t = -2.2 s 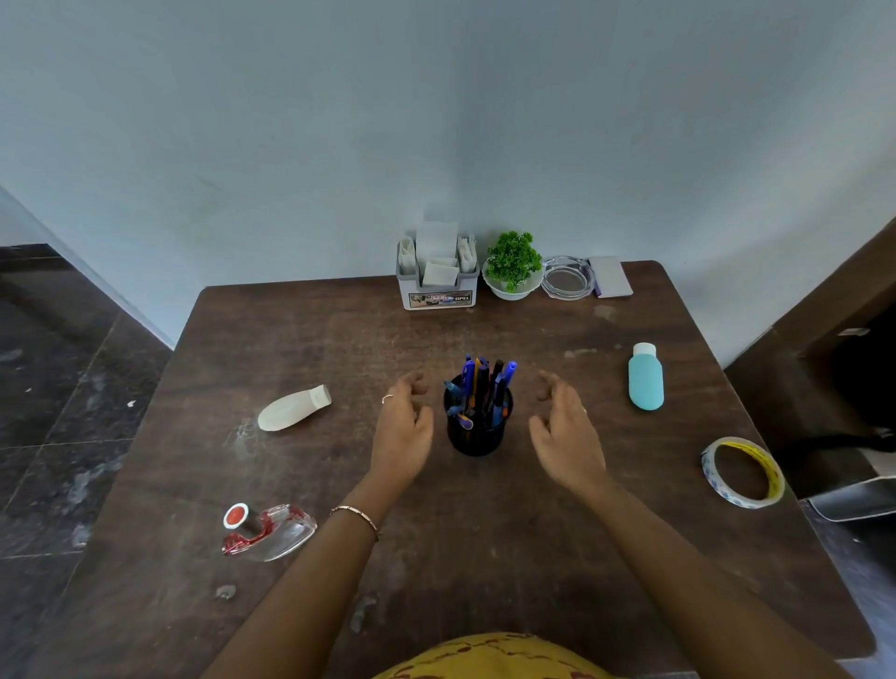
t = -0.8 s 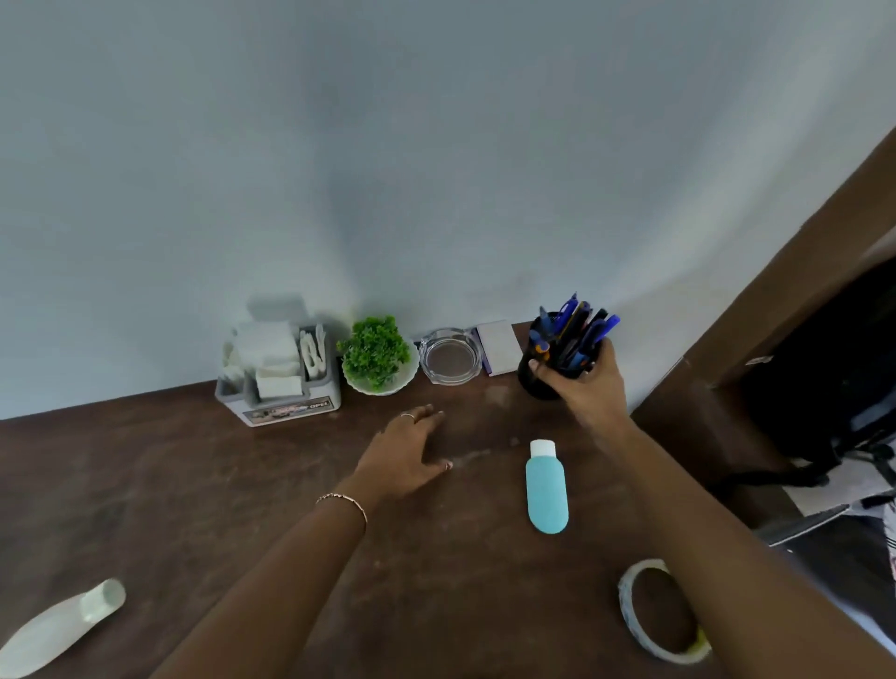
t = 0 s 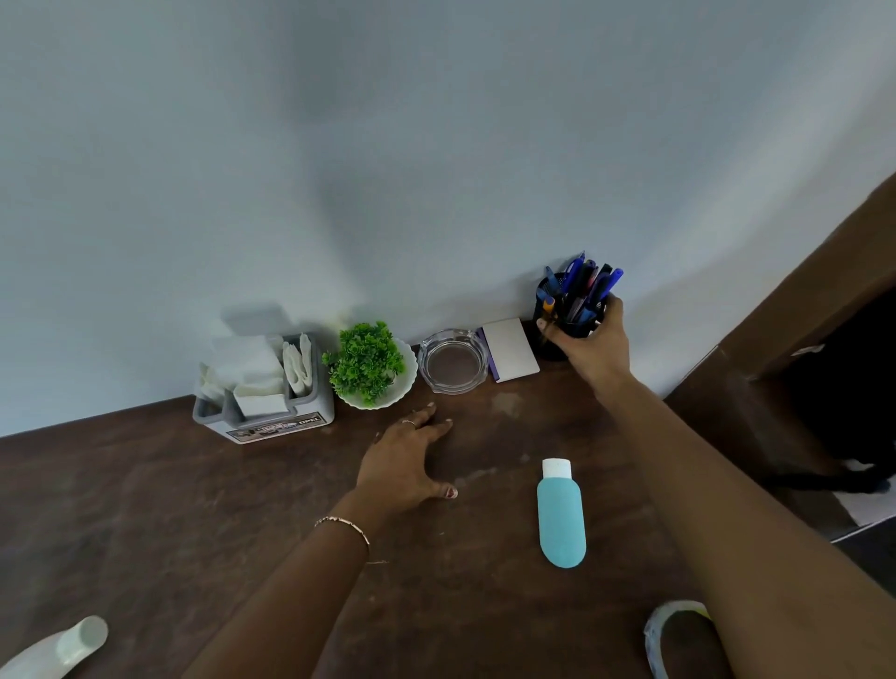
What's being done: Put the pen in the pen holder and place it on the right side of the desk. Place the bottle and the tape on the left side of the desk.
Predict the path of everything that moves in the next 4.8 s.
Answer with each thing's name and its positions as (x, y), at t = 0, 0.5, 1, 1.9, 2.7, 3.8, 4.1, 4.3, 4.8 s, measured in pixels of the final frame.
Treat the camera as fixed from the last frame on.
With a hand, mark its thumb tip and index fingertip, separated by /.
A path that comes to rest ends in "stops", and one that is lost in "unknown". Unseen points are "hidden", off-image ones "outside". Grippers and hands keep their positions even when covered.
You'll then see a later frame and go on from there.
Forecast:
teal bottle with white cap: (560, 515) (560, 515) (545, 509) (131, 618) (153, 523) (176, 399) (177, 402) (180, 398) (172, 399)
cream bottle with white cap: (50, 655) (50, 655) (50, 655) (49, 659) (80, 573) (148, 401) (144, 402) (146, 404) (132, 406)
left hand: (455, 491)/(450, 413) (464, 503)/(449, 444) (436, 593)/(434, 558) outside (29, 605)/(4, 585) (111, 402)/(119, 380) (108, 404)/(117, 382) (105, 404)/(117, 383) (93, 409)/(98, 371)
right hand: (541, 322)/(589, 294) (555, 417)/(601, 393) (530, 525)/(562, 499) (109, 651)/(145, 601) (127, 541)/(172, 486) (158, 390)/(162, 368) (156, 392)/(160, 371) (158, 389)/(162, 366) (155, 394)/(155, 364)

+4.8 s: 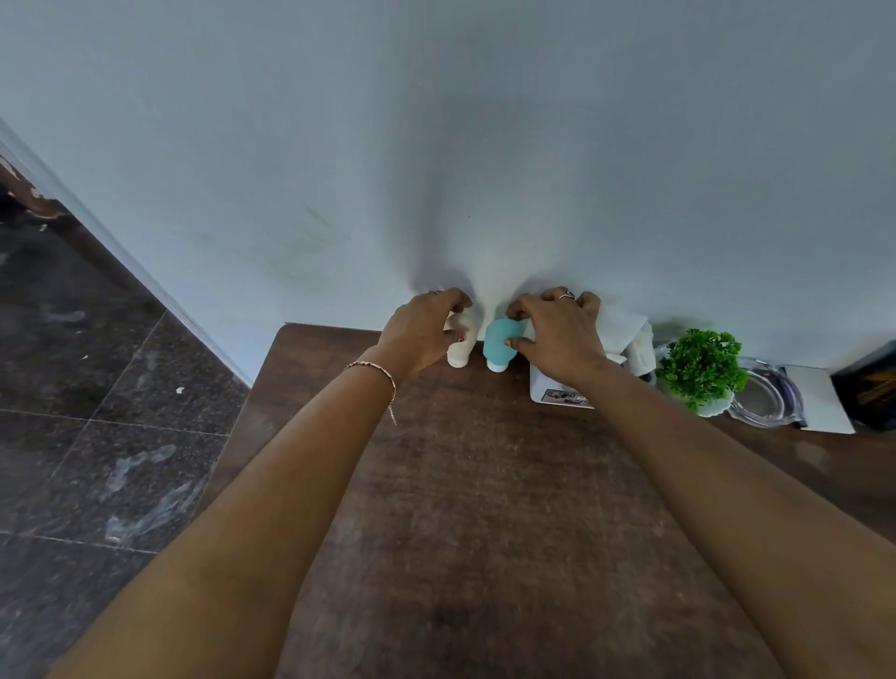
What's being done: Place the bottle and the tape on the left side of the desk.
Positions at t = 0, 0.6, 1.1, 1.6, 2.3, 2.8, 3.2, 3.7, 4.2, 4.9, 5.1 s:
white and yellow tape roll: outside outside outside outside (577, 522) (396, 398) (396, 366) stops
left hand: (459, 332)/(464, 300) (630, 456)/(630, 396) outside outside (557, 522)/(542, 511) (368, 396)/(352, 394) (375, 374)/(368, 366) (367, 380)/(363, 369) (276, 644)/(279, 637) outside outside
right hand: (510, 337)/(513, 310) (690, 487)/(687, 445) outside outside (621, 532)/(610, 502) (435, 420)/(431, 407) (421, 388)/(423, 371) (412, 396)/(416, 376) (429, 634)/(396, 617) outside outside

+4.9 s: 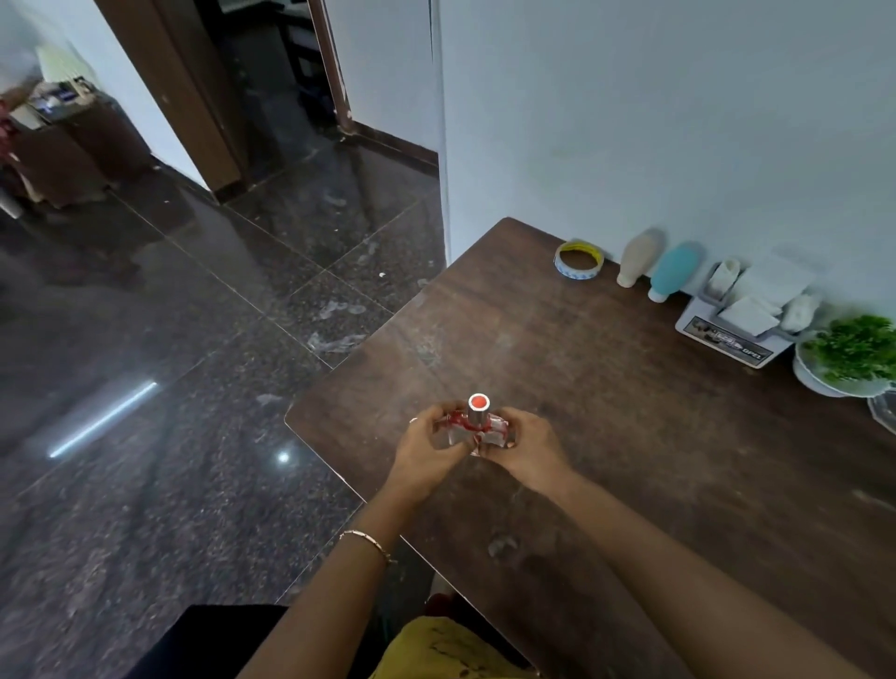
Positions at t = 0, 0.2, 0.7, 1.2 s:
clear and red glass perfume bottle: (476, 428) (477, 410) (501, 287) (532, 226)
left hand: (477, 442)/(464, 408) (477, 413)/(471, 388) (502, 271)/(502, 257) (528, 204)/(531, 198)
right hand: (467, 452)/(481, 431) (469, 429)/(480, 412) (492, 295)/(501, 285) (529, 232)/(546, 227)

